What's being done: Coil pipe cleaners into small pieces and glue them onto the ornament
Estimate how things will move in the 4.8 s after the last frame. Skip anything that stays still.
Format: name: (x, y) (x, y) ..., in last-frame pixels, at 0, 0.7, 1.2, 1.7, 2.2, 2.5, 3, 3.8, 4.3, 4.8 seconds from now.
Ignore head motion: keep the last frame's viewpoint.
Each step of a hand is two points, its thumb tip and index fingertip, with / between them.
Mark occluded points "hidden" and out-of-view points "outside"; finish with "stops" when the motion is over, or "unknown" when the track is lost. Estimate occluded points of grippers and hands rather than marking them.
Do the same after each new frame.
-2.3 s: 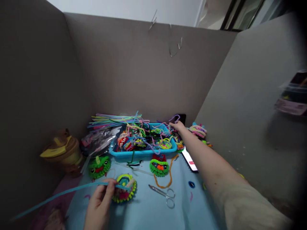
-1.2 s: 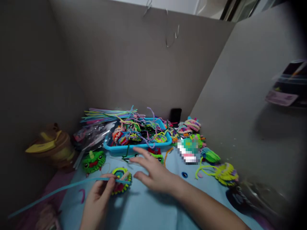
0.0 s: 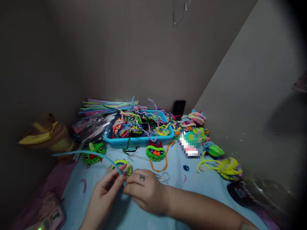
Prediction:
light blue pipe cleaner: (96, 154) (104, 144) (97, 144) (129, 156) (145, 140) (140, 134) (135, 136) (135, 143) (145, 141) (137, 139)
left hand: (125, 176)/(125, 167) (129, 180)/(135, 172) (125, 179)/(129, 172) (127, 185)/(136, 180) (128, 186)/(131, 180) (128, 185)/(130, 182) (129, 183)/(131, 183) (130, 184)/(130, 177) (132, 181)/(132, 180) (129, 182)/(131, 185)
right hand: (129, 192)/(123, 194) (131, 177)/(130, 183) (131, 177)/(131, 183) (132, 174)/(135, 178) (131, 172)/(134, 177) (128, 175)/(132, 176) (130, 173)/(133, 177) (130, 171)/(134, 178) (130, 174)/(133, 176) (129, 173)/(135, 178)

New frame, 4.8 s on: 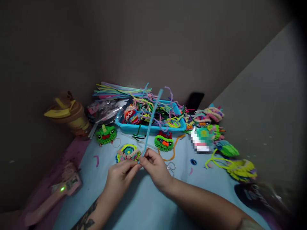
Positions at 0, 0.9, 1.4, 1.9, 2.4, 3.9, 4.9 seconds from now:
light blue pipe cleaner: (150, 127) (166, 152) (161, 163) (162, 158) (158, 155) (167, 180) (187, 184)
left hand: (140, 164)/(140, 168) (149, 186)/(147, 180) (142, 195)/(142, 188) (143, 192)/(142, 189) (145, 194)/(144, 192) (150, 209)/(145, 202) outside/(141, 222)
right hand: (140, 157)/(144, 162) (151, 172)/(155, 178) (146, 184)/(149, 186) (147, 189)/(153, 192) (145, 183)/(150, 189) (146, 201)/(147, 195) outside/(146, 208)

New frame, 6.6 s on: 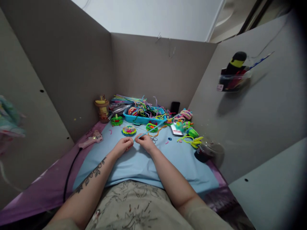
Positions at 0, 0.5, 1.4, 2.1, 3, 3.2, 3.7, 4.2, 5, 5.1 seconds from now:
light blue pipe cleaner: (151, 130) (156, 140) (146, 129) (152, 131) (150, 133) (149, 134) (144, 138) (144, 135) (146, 132) (145, 123)
left hand: (134, 142)/(132, 145) (135, 135)/(135, 139) (139, 140)/(136, 145) (138, 139)/(137, 141) (137, 137)/(134, 140) (136, 136)/(134, 138) (133, 134)/(131, 138) (137, 137)/(135, 137) stops
right hand: (135, 140)/(136, 140) (136, 138)/(136, 139) (136, 142)/(134, 139) (138, 137)/(140, 136) (139, 135)/(140, 135) (139, 136)/(140, 135) (134, 140)/(136, 140) stops

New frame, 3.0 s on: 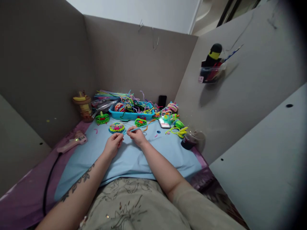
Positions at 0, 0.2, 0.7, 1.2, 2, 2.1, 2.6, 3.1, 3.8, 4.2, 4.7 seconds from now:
light blue pipe cleaner: (138, 129) (137, 130) (132, 135) (132, 132) (134, 128) (133, 119) (133, 132) (135, 126) (129, 127) (134, 125) (133, 125)
left hand: (124, 134)/(122, 138) (123, 133)/(122, 135) (120, 131)/(119, 135) (124, 134)/(123, 134) (123, 134)/(121, 135) (123, 134)/(122, 135) (124, 134)/(122, 137) (124, 134)/(123, 138) (129, 140)/(126, 143) (126, 137)/(125, 142) (122, 138)/(122, 141)
right hand: (126, 132)/(128, 131) (127, 133)/(127, 132) (122, 138)/(124, 137) (124, 134)/(126, 136) (123, 134)/(123, 135) (124, 134)/(124, 135) (122, 136)/(123, 136) (123, 136)/(123, 136) (126, 137)/(126, 134) (126, 133)/(128, 132) (125, 134)/(126, 135)

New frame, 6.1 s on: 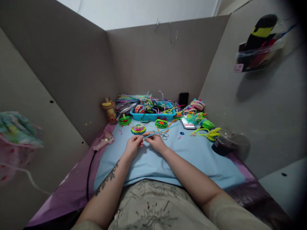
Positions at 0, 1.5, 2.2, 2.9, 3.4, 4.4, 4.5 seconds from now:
light blue pipe cleaner: (153, 134) (154, 118) (144, 114) (150, 110) (153, 110) (153, 113) (152, 113)
left hand: (144, 136)/(142, 140) (140, 115)/(140, 119) (146, 123)/(144, 127) (145, 116)/(143, 122) (145, 117)/(143, 122) (144, 116)/(144, 120) (144, 116)/(144, 120)
right hand: (145, 139)/(143, 136) (142, 119)/(142, 119) (144, 120)/(142, 121) (145, 116)/(145, 116) (146, 114)/(146, 117) (145, 118)/(144, 118) (145, 117)/(145, 117)

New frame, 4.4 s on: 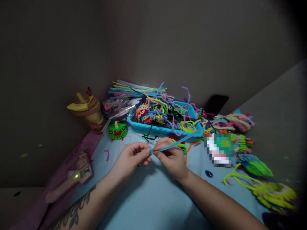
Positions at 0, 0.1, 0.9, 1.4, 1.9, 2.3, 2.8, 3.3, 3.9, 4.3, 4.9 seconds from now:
light blue pipe cleaner: (172, 146) (171, 146) (163, 139) (161, 144) (170, 151) (162, 139) (155, 142) (164, 143) (158, 146) (165, 140) (164, 142)
left hand: (154, 151)/(151, 152) (153, 150)/(150, 153) (154, 157)/(149, 164) (153, 165)/(149, 168) (157, 150)/(152, 158) (155, 152)/(149, 160) (160, 162)/(153, 170) (158, 160)/(150, 168) (161, 167)/(150, 173) (158, 156)/(151, 163) (153, 158)/(146, 161)
right hand: (154, 151)/(153, 152) (155, 151)/(154, 152) (153, 156)/(153, 159) (151, 163)/(151, 167) (158, 153)/(156, 155) (153, 152)/(154, 152) (153, 165)/(153, 150) (159, 156)/(157, 153) (158, 159)/(154, 155) (157, 148)/(157, 145) (159, 149)/(155, 147)

